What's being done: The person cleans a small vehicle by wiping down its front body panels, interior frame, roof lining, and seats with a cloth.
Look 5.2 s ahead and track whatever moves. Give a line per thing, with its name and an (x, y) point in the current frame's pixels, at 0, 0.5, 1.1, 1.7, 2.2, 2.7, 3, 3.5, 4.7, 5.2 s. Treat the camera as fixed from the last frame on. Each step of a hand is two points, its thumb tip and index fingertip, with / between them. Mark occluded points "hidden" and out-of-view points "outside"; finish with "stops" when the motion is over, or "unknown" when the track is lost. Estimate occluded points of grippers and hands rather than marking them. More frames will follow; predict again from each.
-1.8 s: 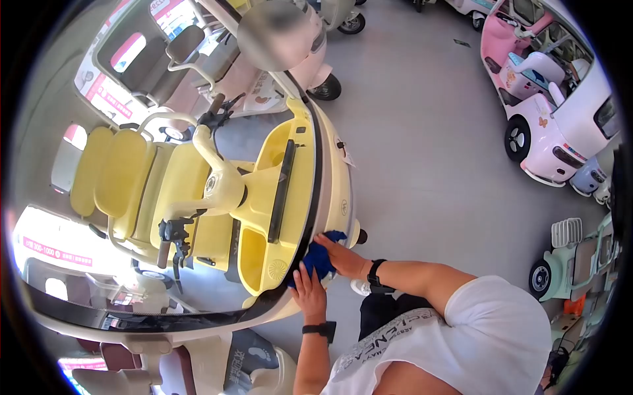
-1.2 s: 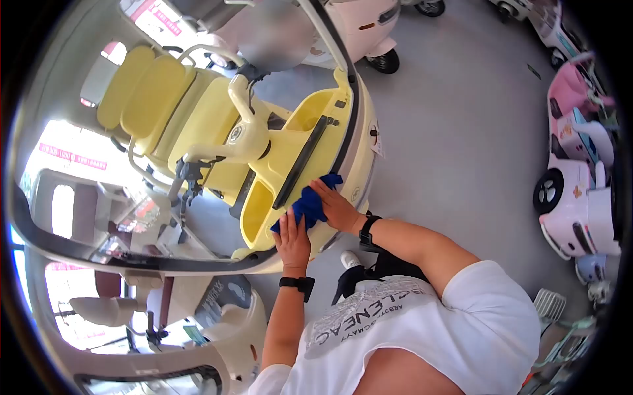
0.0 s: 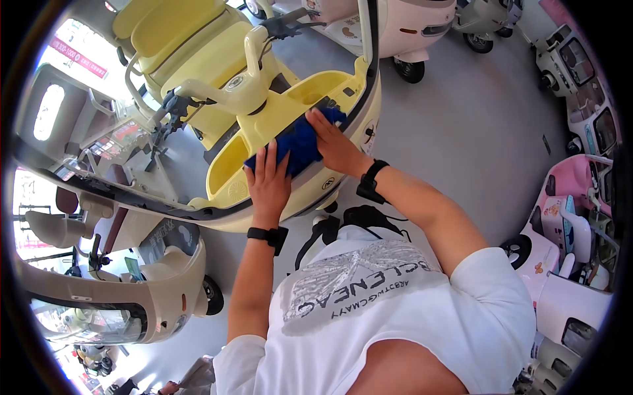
blue cleaning cloth: (297, 142) (317, 94) (342, 89) (358, 97) (358, 22) (373, 68) (369, 36) (368, 54) (371, 63) (367, 9)
left hand: (285, 173)/(287, 153) (305, 123)/(305, 99) (328, 116)/(333, 98) (345, 120)/(352, 104) (347, 48)/(361, 21) (363, 86)/(372, 69) (357, 58)/(369, 37) (357, 75)/(368, 55) (370, 88)/(370, 69) (376, 32)/(375, 11)
right hand: (317, 147)/(305, 132) (328, 102)/(318, 76) (353, 95)/(344, 71) (363, 109)/(362, 80) (369, 29)/(367, 5) (377, 75)/(378, 52) (378, 44)/(380, 22) (374, 60)/(375, 40) (379, 68)/(377, 44) (377, 17)/outside

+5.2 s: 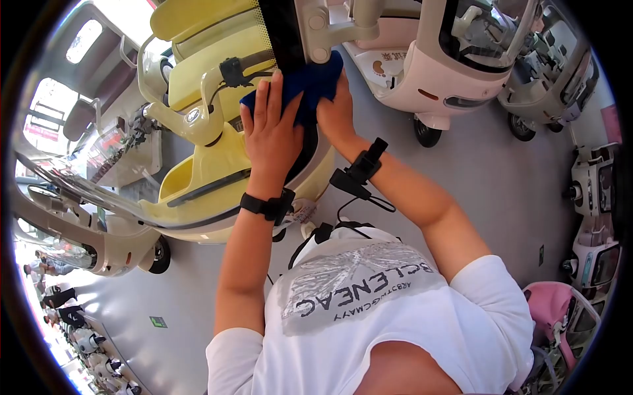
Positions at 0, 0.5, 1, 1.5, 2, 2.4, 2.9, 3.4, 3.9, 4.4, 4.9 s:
blue cleaning cloth: (302, 87) (312, 139) (242, 108) (259, 141) (225, 85) (273, 136) (252, 92) (278, 106) (304, 67) (340, 51) (371, 17)
left hand: (295, 125)/(299, 96) (291, 167)/(300, 154) (226, 142)/(221, 117) (241, 172)/(243, 150) (207, 125)/(197, 91) (250, 167)/(255, 141) (231, 123)/(236, 90) (257, 139)/(265, 114) (310, 84)/(292, 60) (347, 61)/(308, 30) (360, 42)/(345, 6)
right hand: (319, 96)/(333, 61) (322, 143)/(336, 119) (274, 119)/(270, 73) (289, 148)/(268, 118) (258, 97)/(235, 57) (297, 150)/(282, 125) (280, 113)/(273, 86) (302, 116)/(290, 101) (328, 86)/(313, 67) (368, 76)/(365, 57) (381, 29)/(382, 2)

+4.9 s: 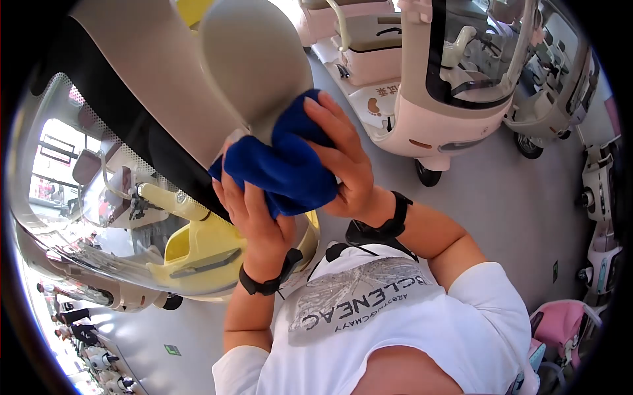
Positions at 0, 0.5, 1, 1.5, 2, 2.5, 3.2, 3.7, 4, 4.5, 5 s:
blue cleaning cloth: (284, 163) (225, 104) (261, 117) (278, 133) (267, 119) (249, 91) (241, 90) (276, 132) (257, 110) (235, 23) (299, 130)
left hand: (279, 194)/(250, 156) (257, 162)/(231, 128) (278, 174)/(239, 137) (281, 181)/(244, 144) (282, 176)/(243, 146) (276, 172)/(240, 146) (275, 172)/(235, 150) (286, 178)/(239, 155) (278, 174)/(238, 150) (257, 95)/(218, 28) (298, 178)/(290, 147)
right hand: (297, 178)/(288, 145) (260, 119)/(222, 73) (291, 124)/(255, 85) (317, 132)/(287, 112) (295, 125)/(273, 77) (276, 100)/(253, 28) (258, 108)/(240, 24) (295, 134)/(277, 88) (264, 129)/(253, 54) (272, 43)/outside (303, 140)/(302, 94)

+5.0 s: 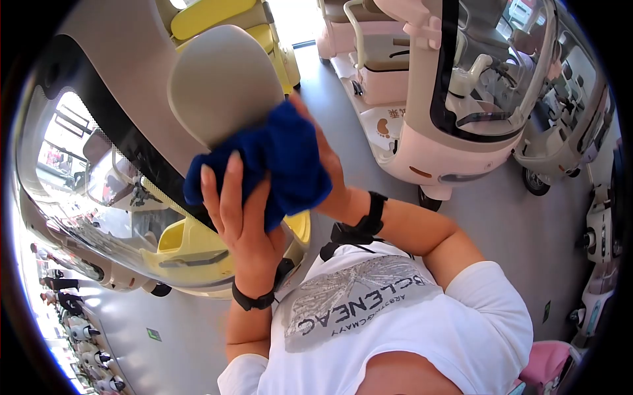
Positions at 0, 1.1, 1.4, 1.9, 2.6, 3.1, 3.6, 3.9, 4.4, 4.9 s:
blue cleaning cloth: (270, 160) (274, 191) (300, 218) (387, 190) (483, 69) (454, 120) (484, 83) (465, 135) (495, 84) (469, 134)
left hand: (263, 205)/(258, 176) (267, 224)/(252, 199) (293, 237)/(301, 224) (355, 202)/(369, 184) (456, 75)/(476, 68) (437, 126)/(446, 114) (472, 101)/(473, 85) (451, 146)/(455, 137) (479, 90)/(487, 79) (456, 137)/(463, 131)
right hand: (275, 168)/(278, 124) (288, 200)/(286, 163) (323, 221)/(304, 202) (398, 199)/(397, 183) (494, 89)/(498, 77) (463, 138)/(464, 120) (490, 99)/(493, 80) (477, 148)/(473, 132) (502, 98)/(506, 80) (477, 149)/(473, 134)

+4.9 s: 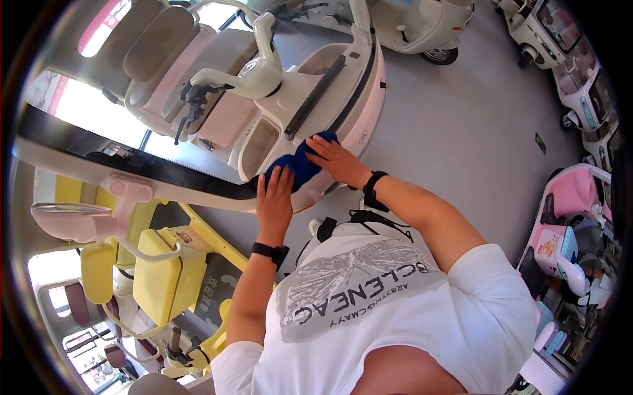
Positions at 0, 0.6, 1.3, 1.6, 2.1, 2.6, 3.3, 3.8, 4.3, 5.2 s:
blue cleaning cloth: (300, 163) (301, 105) (346, 81) (355, 105) (364, 44) (373, 54) outside (364, 25) outside outside
left hand: (285, 191)/(290, 172) (281, 145)/(289, 115) (336, 105)/(344, 81) (343, 132)/(350, 111) (366, 62)/(366, 41) (372, 69)/(370, 56) (367, 7)/outside (371, 38)/(367, 31) outside outside
right hand: (325, 163)/(306, 155) (326, 105)/(310, 78) (363, 88)/(355, 62) (375, 113)/(362, 88) (373, 58)/(366, 30) (385, 65)/(373, 43) outside (371, 25)/(362, 18) outside outside

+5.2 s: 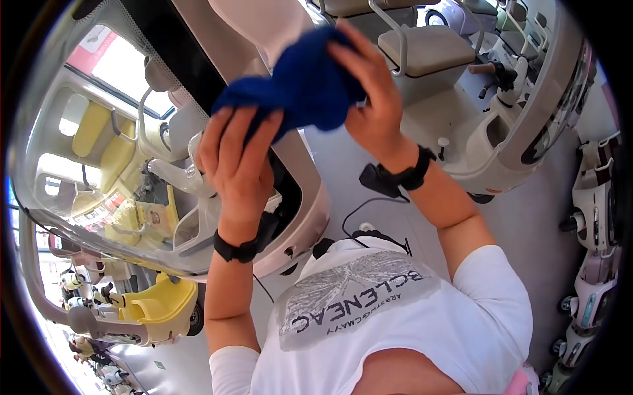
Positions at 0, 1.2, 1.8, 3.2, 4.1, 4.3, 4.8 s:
blue cleaning cloth: (302, 86) (299, 12) (302, 3) (224, 19) (245, 7) (265, 16) (265, 22)
left hand: (253, 143)/(271, 112) (286, 45)/outside (313, 20)/outside (194, 16)/(145, 25) (297, 46)/(282, 74) (297, 43)/(289, 71) (311, 39)/(317, 64)
right hand: (340, 84)/(327, 48) (321, 29)/outside (311, 31)/outside outside outside outside outside

